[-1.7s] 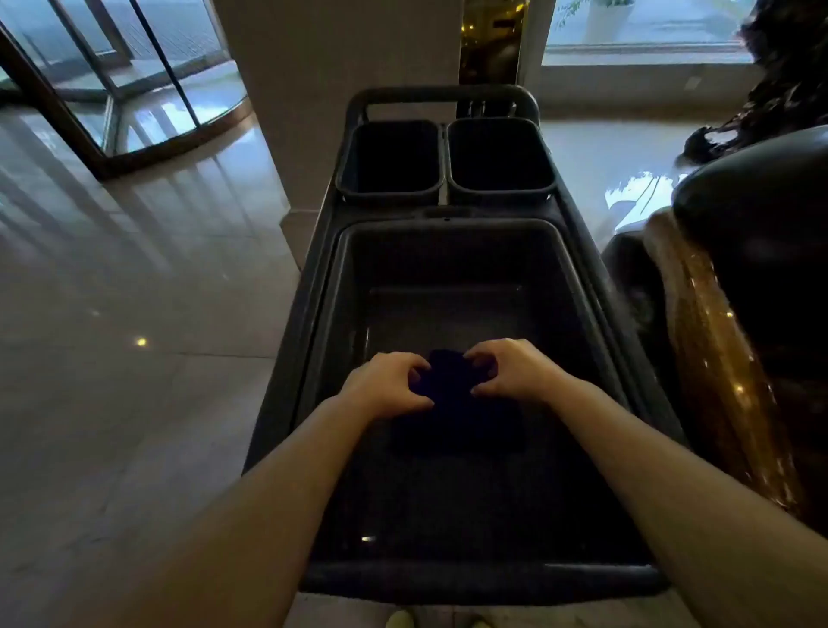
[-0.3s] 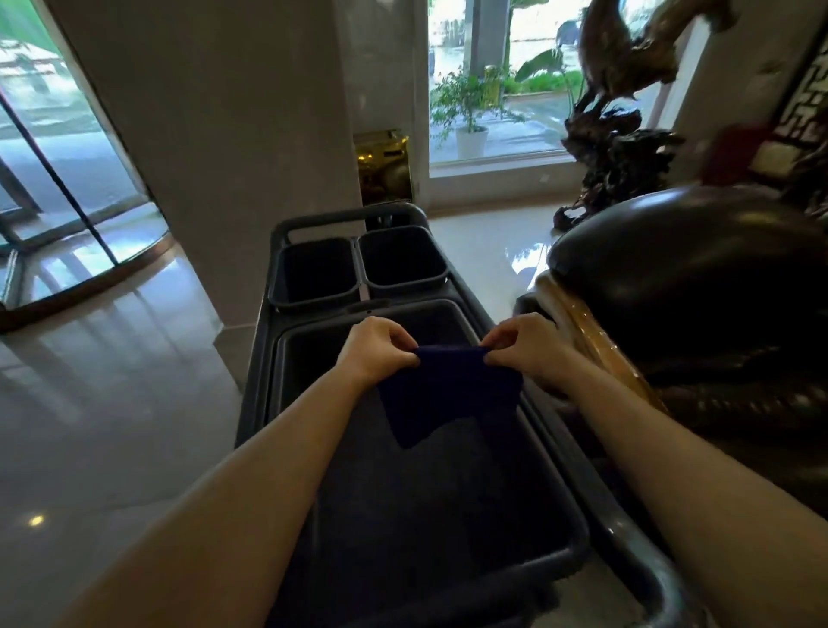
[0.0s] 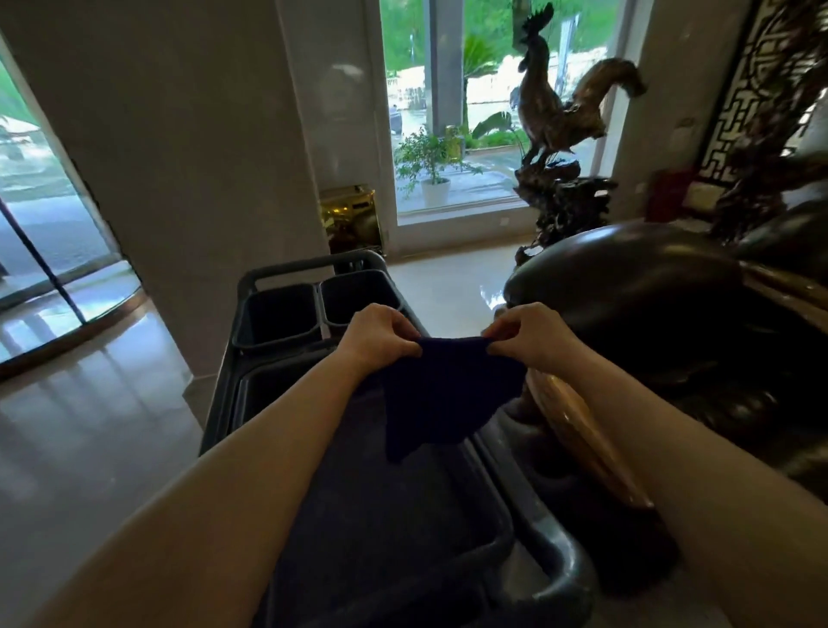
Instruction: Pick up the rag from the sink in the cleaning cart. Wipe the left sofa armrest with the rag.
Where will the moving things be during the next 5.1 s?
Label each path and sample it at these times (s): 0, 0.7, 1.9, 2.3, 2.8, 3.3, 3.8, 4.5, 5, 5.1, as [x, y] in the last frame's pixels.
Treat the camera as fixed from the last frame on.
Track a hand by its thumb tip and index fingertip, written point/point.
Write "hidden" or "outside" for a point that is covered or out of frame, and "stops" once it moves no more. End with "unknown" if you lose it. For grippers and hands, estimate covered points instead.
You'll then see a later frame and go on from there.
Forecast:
dark blue rag: [450, 388] [773, 420] [634, 402] [609, 412] [597, 417] [568, 383] [554, 370] [567, 381] [534, 347] [529, 340]
left hand: [429, 348]/[430, 341] [726, 376]/[726, 367] [612, 399]/[610, 393] [590, 405]/[588, 399] [593, 417]/[576, 402] [562, 378]/[548, 367] [551, 365]/[539, 352] [561, 376]/[550, 367] [529, 338]/[521, 330] [524, 332]/[517, 325]
right hand: [500, 348]/[491, 337] [808, 375]/[814, 368] [638, 388]/[635, 381] [615, 399]/[612, 393] [599, 414]/[596, 396] [567, 377]/[567, 362] [554, 366]/[551, 352] [568, 374]/[564, 362] [533, 337]/[530, 327] [528, 332]/[527, 323]

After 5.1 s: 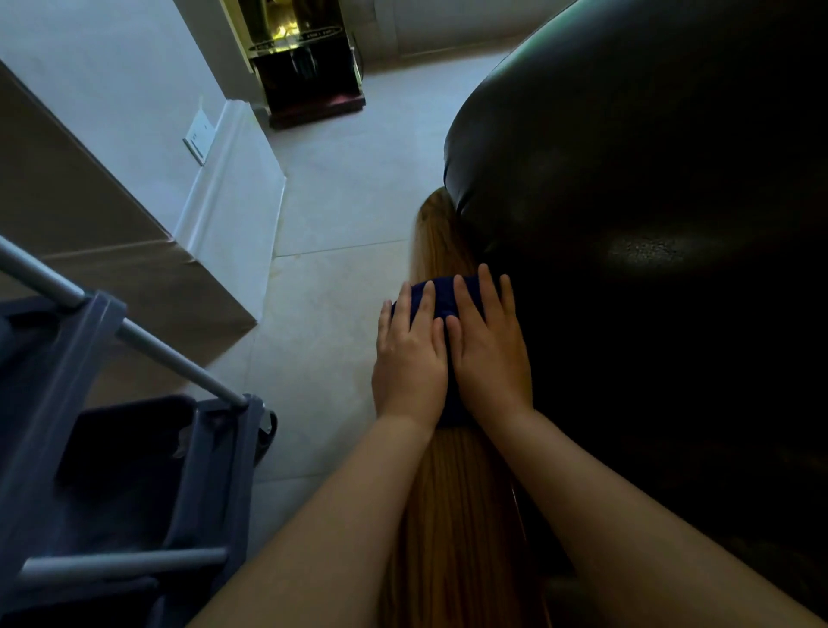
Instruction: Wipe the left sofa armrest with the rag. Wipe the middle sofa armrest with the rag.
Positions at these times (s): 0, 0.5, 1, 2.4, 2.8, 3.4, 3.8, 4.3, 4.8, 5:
dark blue rag: [448, 344] [449, 391] outside hidden hidden hidden hidden hidden outside outside
left hand: [437, 318]/[428, 282] [437, 373]/[430, 333] outside/[459, 588] unknown
right hand: [452, 315]/[463, 277] [455, 372]/[460, 332] outside/[513, 576] unknown

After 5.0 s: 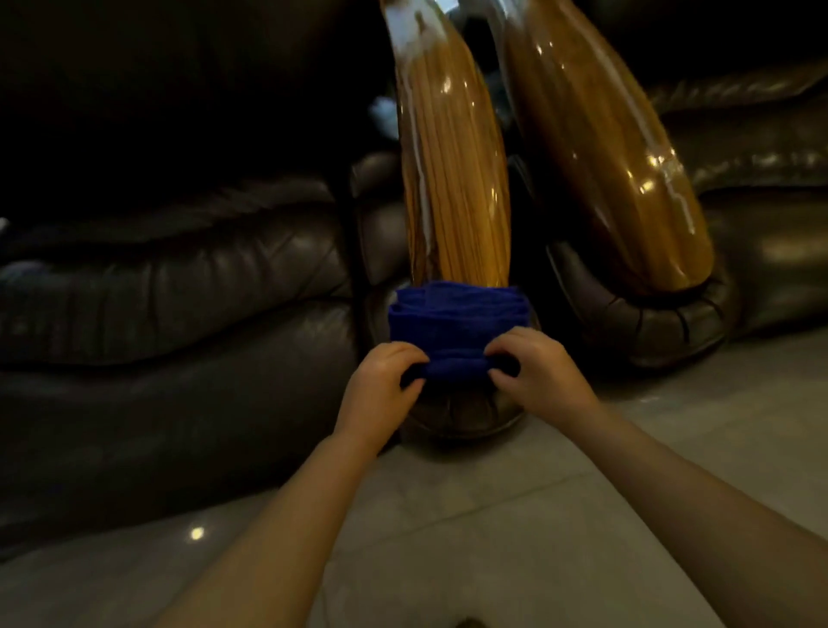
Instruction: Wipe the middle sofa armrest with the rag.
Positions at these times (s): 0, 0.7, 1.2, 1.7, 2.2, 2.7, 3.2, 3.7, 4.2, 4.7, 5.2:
dark blue rag: [457, 333] [448, 319] [448, 235] [446, 171] [447, 175] [438, 99] [407, 24] [423, 71] [450, 117] [468, 126] outside
left hand: [423, 379]/[431, 354] [446, 309]/[420, 266] [443, 215]/[417, 176] [428, 147]/[404, 112] [432, 152]/[404, 113] [422, 59]/[396, 30] outside [408, 54]/[384, 26] [418, 133]/[412, 94] [426, 119]/[430, 104] outside
right hand: [488, 373]/[482, 355] [459, 302]/[482, 260] [458, 208]/[474, 169] [458, 141]/[467, 103] [458, 148]/[472, 112] [442, 52]/[454, 20] outside [423, 43]/[430, 7] [484, 121]/[475, 87] [506, 109]/[498, 101] outside

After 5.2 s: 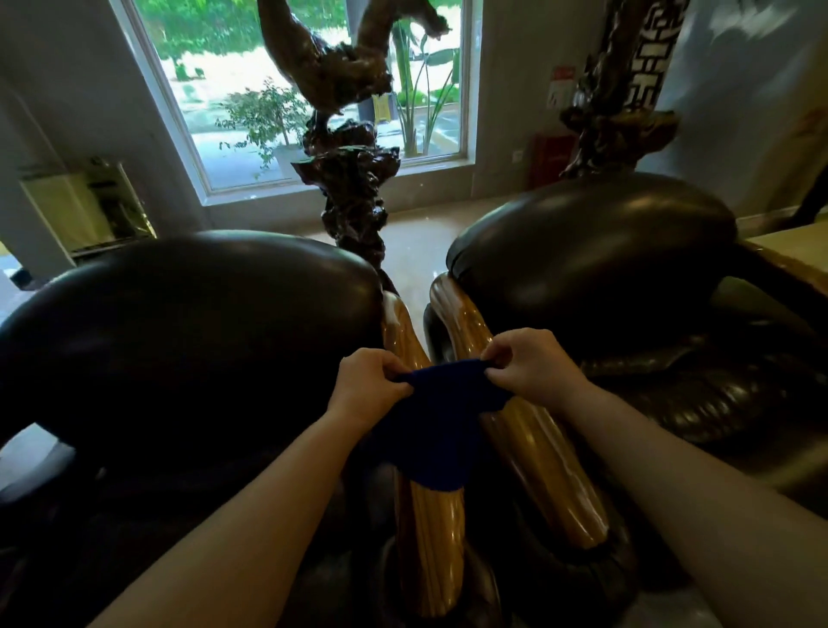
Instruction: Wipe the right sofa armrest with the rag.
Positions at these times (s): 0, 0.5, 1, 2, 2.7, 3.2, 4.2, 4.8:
dark blue rag: [437, 418] [587, 414] [629, 431] [598, 512] [554, 439] [563, 450] [492, 351] [499, 357]
left hand: [410, 385]/[413, 376] [561, 359]/[567, 349] [600, 403]/[603, 393] [582, 501]/[560, 475] [535, 420]/[513, 403] [547, 441]/[523, 423] [482, 337]/[462, 328] [493, 345]/[477, 335]
right hand: [487, 371]/[480, 360] [663, 346]/[653, 336] [660, 385]/[654, 378] [603, 489]/[595, 460] [557, 415]/[560, 392] [567, 437]/[575, 412] [492, 334]/[492, 322] [503, 345]/[502, 336]

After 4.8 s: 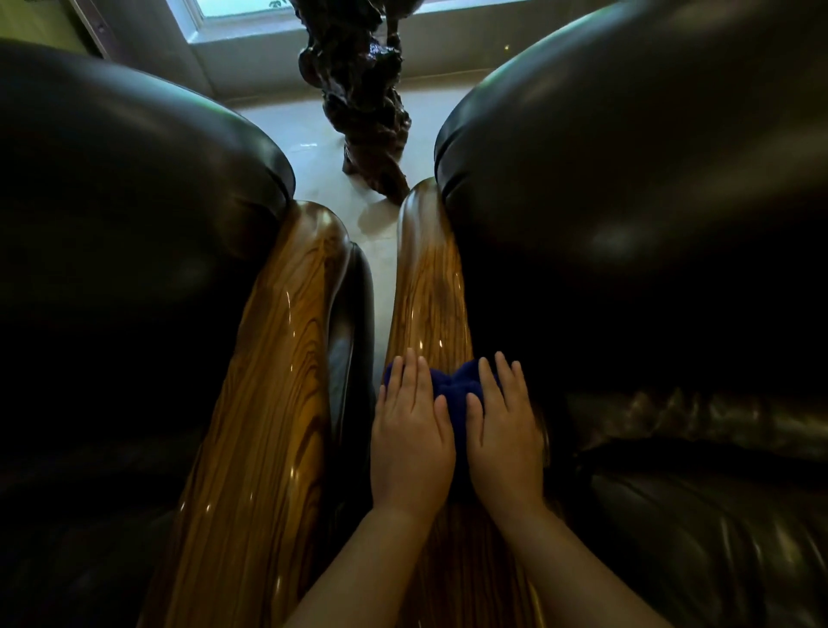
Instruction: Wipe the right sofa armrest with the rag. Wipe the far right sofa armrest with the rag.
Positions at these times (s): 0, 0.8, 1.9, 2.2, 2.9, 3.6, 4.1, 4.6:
dark blue rag: [457, 421] [440, 318] [478, 357] hidden hidden hidden hidden hidden
left hand: [441, 394]/[419, 353] [419, 290]/[407, 269] [430, 337]/[434, 308] unknown
right hand: [475, 391]/[485, 357] [451, 287]/[455, 269] [530, 337]/[512, 311] unknown

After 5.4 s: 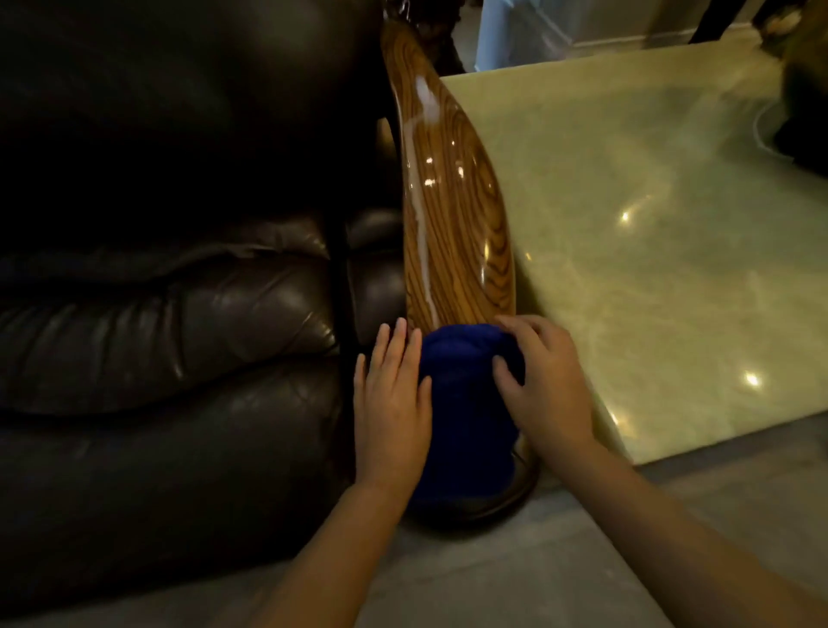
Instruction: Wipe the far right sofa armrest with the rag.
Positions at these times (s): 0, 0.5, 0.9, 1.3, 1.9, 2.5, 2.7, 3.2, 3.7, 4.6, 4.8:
dark blue rag: [461, 410] [457, 382] [454, 311] [455, 371] [449, 227] [434, 141] [427, 118] [422, 109] [440, 194] [443, 184] [447, 197]
left hand: [421, 376]/[410, 330] [451, 357]/[421, 311] [448, 292]/[416, 248] [451, 358]/[422, 311] [441, 199]/[416, 157] [432, 116]/[416, 75] [424, 97]/[404, 51] [417, 81]/[400, 52] [445, 195]/[429, 168] [424, 166]/[422, 134] [433, 173]/[434, 162]
right hand: [497, 356]/[500, 318] [467, 341]/[483, 294] [461, 275]/[473, 229] [468, 341]/[483, 293] [455, 188]/[464, 150] [434, 102]/[435, 81] [424, 78]/[424, 59] [421, 69]/[423, 50] [445, 173]/[445, 149] [461, 168]/[456, 139] [470, 170]/[463, 171]

